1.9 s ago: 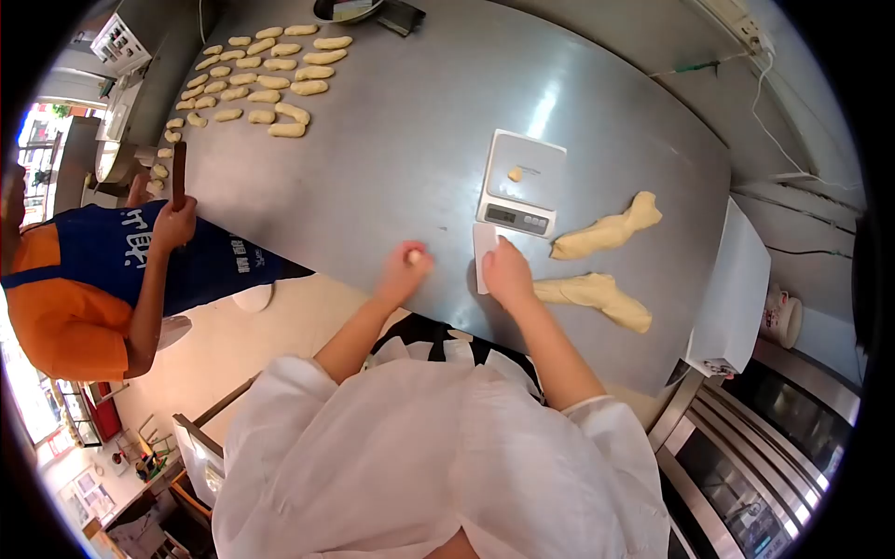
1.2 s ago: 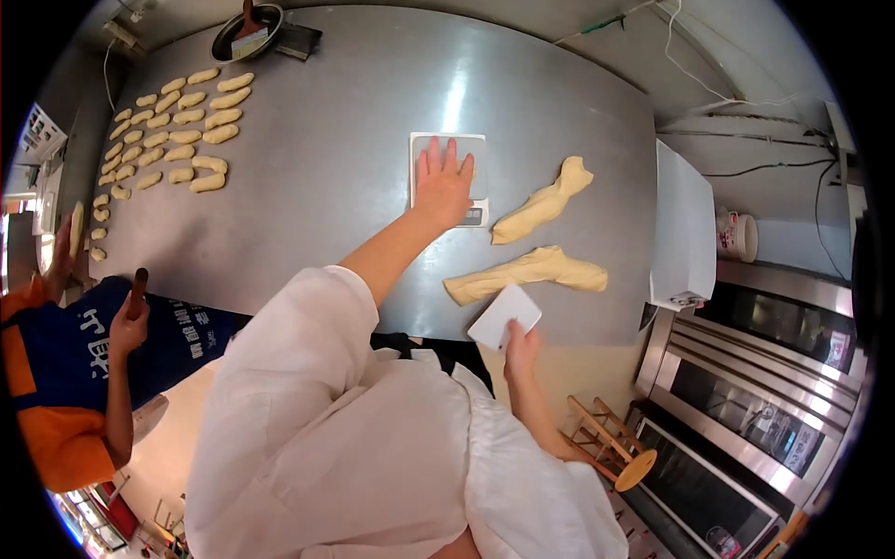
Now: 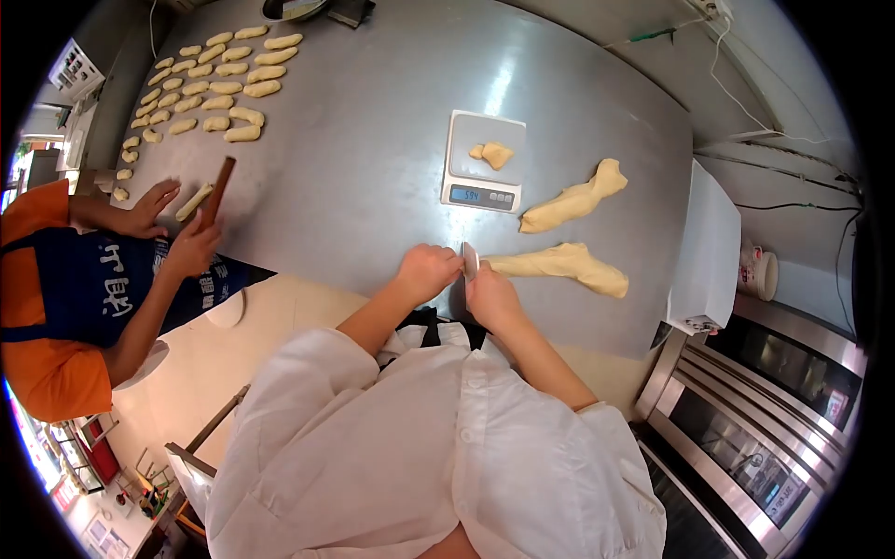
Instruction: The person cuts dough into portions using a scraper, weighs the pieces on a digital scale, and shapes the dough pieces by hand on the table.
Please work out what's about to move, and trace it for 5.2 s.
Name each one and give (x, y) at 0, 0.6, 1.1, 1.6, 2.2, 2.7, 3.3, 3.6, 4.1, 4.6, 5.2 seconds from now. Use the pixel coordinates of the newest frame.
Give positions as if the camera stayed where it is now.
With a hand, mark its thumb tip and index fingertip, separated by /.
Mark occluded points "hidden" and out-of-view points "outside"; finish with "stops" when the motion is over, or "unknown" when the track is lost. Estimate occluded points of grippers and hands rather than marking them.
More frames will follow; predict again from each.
white plastic dough scraper: (470, 266) (529, 281) (498, 278) (485, 286) (504, 263) (527, 255) (484, 251) (498, 253) (509, 309) (533, 302) (513, 271)
long strip of dough: (559, 263) (565, 263) (560, 264) (563, 265) (566, 257) (566, 257) (558, 260) (579, 261) (577, 262) (566, 263) (568, 260)
lumpy dough portion: (492, 154) (492, 154) (492, 154) (492, 154) (504, 154) (340, 158) (313, 187) stops
dough portion: hidden hidden hidden hidden hidden hidden hidden (471, 261) (469, 143) stops
left hand: (456, 274)/(457, 266) (501, 181)/(508, 153) (464, 265)/(478, 251) (462, 274)/(466, 267) (508, 164)/(507, 134) (334, 147)/(333, 142) (475, 281)/(476, 255) (476, 273)/(477, 242) (511, 284)/(526, 251) (488, 271)/(492, 256) (483, 157)/(482, 126)
right hand: (470, 281)/(478, 271) (539, 284)/(537, 276) (506, 283)/(504, 269) (492, 288)/(489, 271) (511, 267)/(511, 252) (534, 259)/(535, 246) (491, 265)/(494, 254) (505, 252)/(507, 246) (520, 309)/(513, 308) (543, 303)/(542, 296) (520, 273)/(521, 262)

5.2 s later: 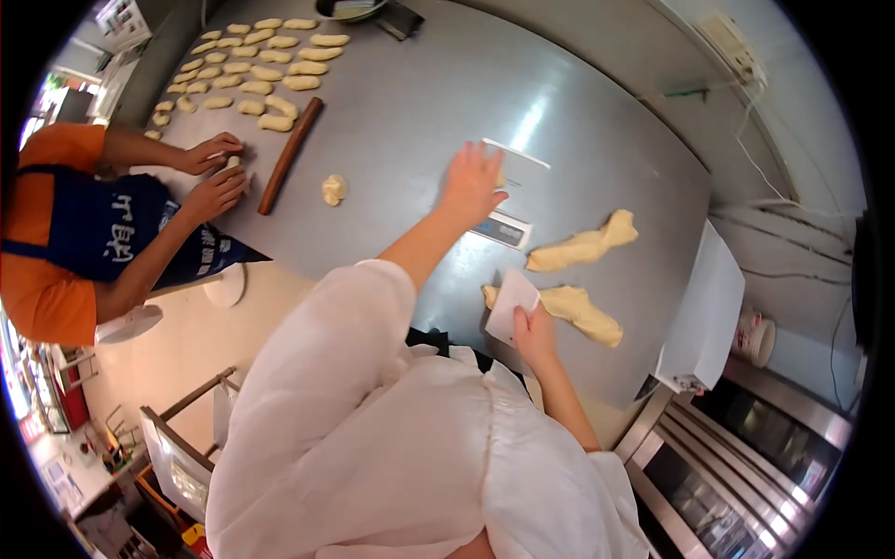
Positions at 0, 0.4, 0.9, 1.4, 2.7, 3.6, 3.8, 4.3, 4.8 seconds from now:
white plastic dough scraper: (512, 306) (536, 303) (433, 184) (389, 228) (541, 356) (520, 324) (508, 320) (515, 319) (547, 311)
dough portion: (496, 177) (370, 137) (349, 156) stops
dough portion: hidden hidden hidden hidden (499, 175) (499, 175) (499, 175) (503, 178) (363, 117)
left hand: (502, 191)/(506, 160) (381, 139)/(363, 128) (352, 271)/(342, 245) (359, 279)/(354, 258) (527, 234)/(542, 201) (506, 305)/(507, 301) (498, 298)/(500, 296) (505, 188)/(511, 163) (452, 176)/(445, 151)
right hand: (518, 308)/(521, 298) (544, 308)/(543, 298) (436, 174)/(444, 174) (394, 224)/(397, 218) (553, 356)/(551, 349) (527, 326)/(528, 318) (514, 320)/(517, 310) (522, 323)/(524, 314) (552, 320)/(556, 313)

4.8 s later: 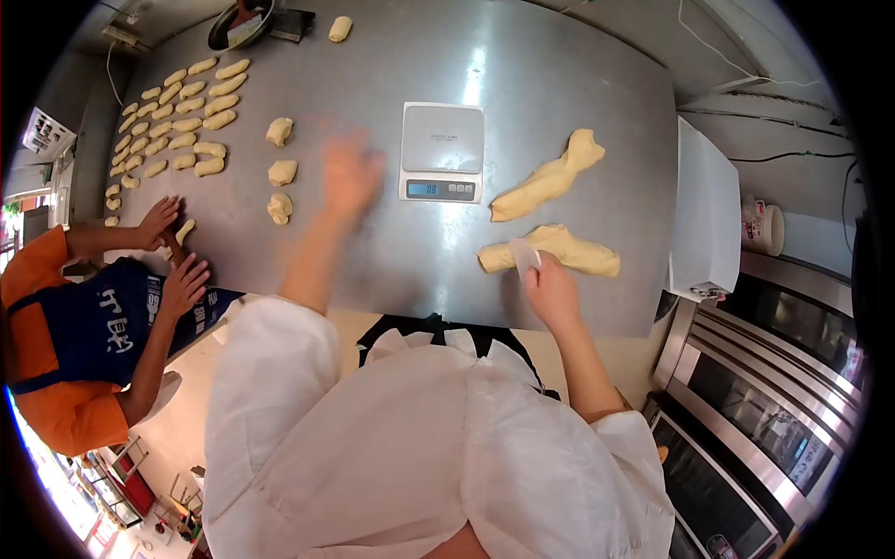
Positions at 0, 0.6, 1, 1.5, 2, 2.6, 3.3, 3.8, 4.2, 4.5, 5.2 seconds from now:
white plastic dough scraper: (524, 260) (506, 255) (537, 311) (534, 303) (527, 275) (511, 274) (477, 259) (533, 253) (538, 245) (510, 274) (484, 285)
long strip of dough: (552, 247) (552, 247) (552, 247) (571, 251) stops
dough portion: hidden (484, 252) (429, 146) (429, 147) (429, 147) (473, 257) (458, 260) (432, 127) stops
dough portion: hidden hidden hidden hidden hidden hidden hidden hidden (516, 254) (446, 263) (408, 265)
left hand: (378, 155)/(365, 134) (491, 268)/(486, 236) (493, 184)/(498, 150) (524, 267)/(524, 246) (496, 257)/(500, 238) (472, 268)/(487, 229) (463, 274)/(460, 241) (514, 265)/(514, 230) (516, 277)/(506, 246) (452, 276)/(446, 244) (465, 268)/(459, 264)
right hand: (532, 268)/(535, 259) (506, 252)/(509, 241) (549, 309)/(546, 301) (545, 299)/(539, 292) (533, 275)/(534, 263) (520, 277)/(518, 265) (482, 254)/(482, 246) (541, 266)/(544, 257) (541, 240)/(545, 233) (515, 265)/(517, 256) (491, 281)/(492, 263)

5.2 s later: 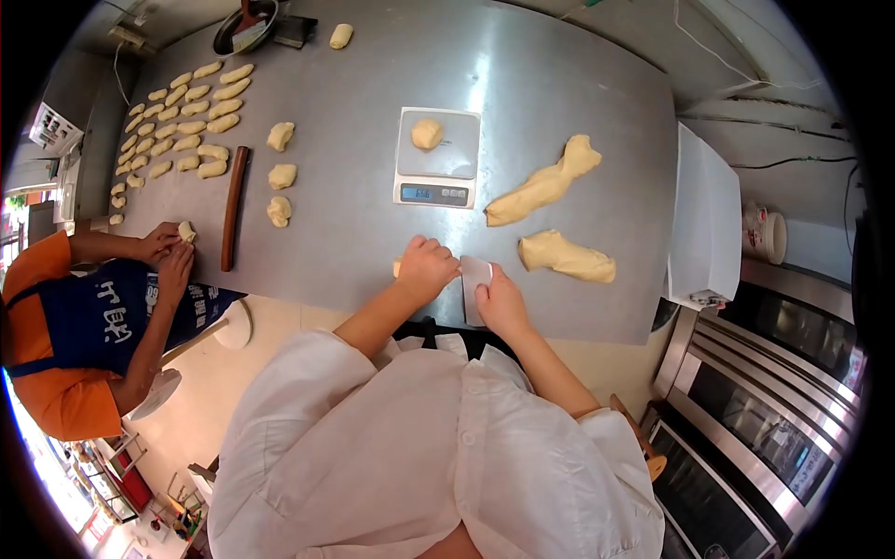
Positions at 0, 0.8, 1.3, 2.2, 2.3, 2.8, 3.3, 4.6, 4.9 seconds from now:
white plastic dough scraper: (477, 289) (497, 282) (488, 280) (515, 275) (525, 277) (573, 287) (504, 281) (541, 287) (552, 289)
dough portion: (427, 133) (362, 117) (316, 166) stops
dough portion: (399, 268) (399, 268) (407, 275) (430, 145) (430, 145) (430, 145) (452, 246) (414, 143) (414, 143)
left hand: (457, 273)/(452, 269) (374, 118)/(355, 110) (416, 287)/(424, 261) (449, 286)/(455, 271) (464, 287)/(463, 275) (484, 178)/(480, 146) (458, 260)/(458, 234) (445, 280)/(460, 266) (448, 293)/(456, 276)
right hand: (483, 285)/(485, 268) (506, 280)/(509, 267) (494, 279)/(498, 266) (522, 277)/(527, 264) (532, 278)/(537, 265) (581, 292)/(586, 280) (510, 281)/(515, 265) (550, 286)/(554, 275) (562, 290)/(564, 282)

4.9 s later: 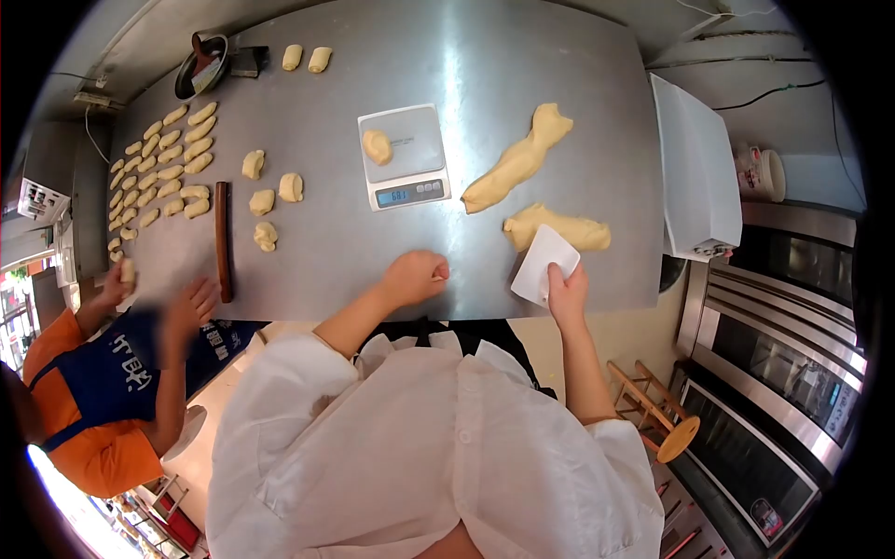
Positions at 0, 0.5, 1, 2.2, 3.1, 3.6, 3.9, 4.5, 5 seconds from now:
white plastic dough scraper: (544, 266) (560, 259) (501, 269) (506, 253) (515, 212) (504, 246) (476, 276) (526, 275) (553, 248)
dough portion: (376, 145) (376, 145) (386, 168) (389, 175) (384, 150) stops
dough portion: hidden hidden hidden hidden (506, 234) (395, 266) stops
left hand: (439, 287)/(445, 269) (502, 235)/(514, 207) (390, 175)/(386, 160) (400, 181)/(384, 156) (507, 250)/(505, 223) (404, 278)/(397, 247) (432, 285)/(445, 270) (388, 166)/(374, 149) (554, 231)/(557, 194)
right hand: (553, 264)/(555, 255) (570, 260)/(572, 251) (508, 267)/(510, 251) (511, 253)/(513, 237) (519, 226)/(524, 221) (506, 239)/(510, 230) (481, 274)/(483, 258) (535, 274)/(539, 262) (557, 237)/(553, 228)

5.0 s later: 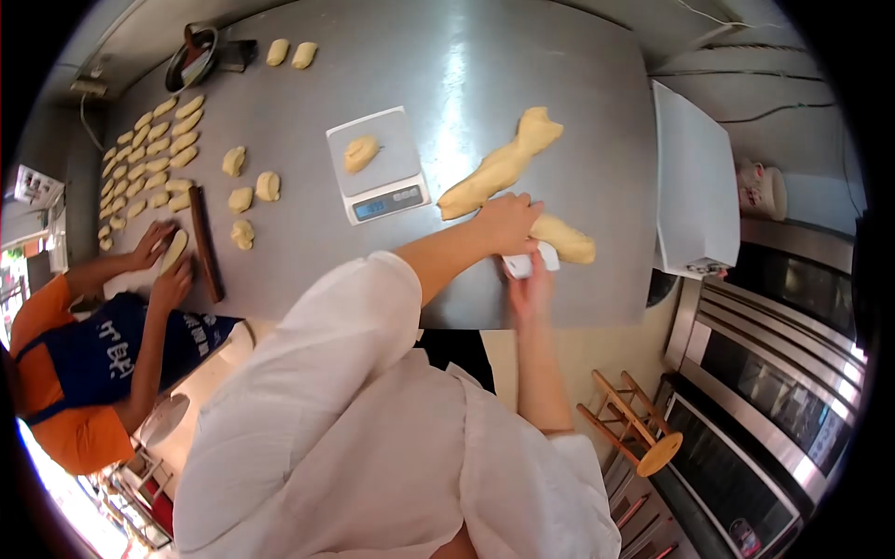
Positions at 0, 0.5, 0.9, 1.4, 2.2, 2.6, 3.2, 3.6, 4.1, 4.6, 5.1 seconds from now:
white plastic dough scraper: (531, 260) (579, 266) (591, 272) (519, 282) (442, 287) (421, 264) (459, 274) (448, 291) (439, 275) (451, 288) (472, 278)
long strip of dough: (557, 235) (559, 243) (480, 270) (464, 271) (464, 271) (464, 271) (464, 271) (471, 273) (353, 309) stops
dough portion: (359, 152) (359, 152) (359, 152) (326, 146) (266, 242) stops
dough portion: (363, 273) (363, 273) (363, 273) (363, 273) (348, 216) (341, 173) (341, 173) (341, 173) (341, 173) (270, 148) (264, 146)
left hand: (532, 243)/(538, 205) (552, 266)/(538, 256) (428, 288)/(437, 249) (328, 150)/(320, 134) (351, 229)/(348, 207) (397, 242)/(391, 205) (377, 287)/(380, 257) (425, 272)/(430, 266) (399, 236)/(395, 229) (274, 132)/(262, 137) (373, 291)/(381, 268)
right hand: (537, 250)/(533, 239) (583, 259)/(576, 253) (602, 273)/(599, 267) (531, 283)/(531, 275) (442, 283)/(452, 268) (422, 274)/(430, 265) (463, 269)/(466, 255) (458, 287)/(460, 266) (448, 271)/(453, 255) (462, 288)/(466, 270) (484, 276)/(486, 256)

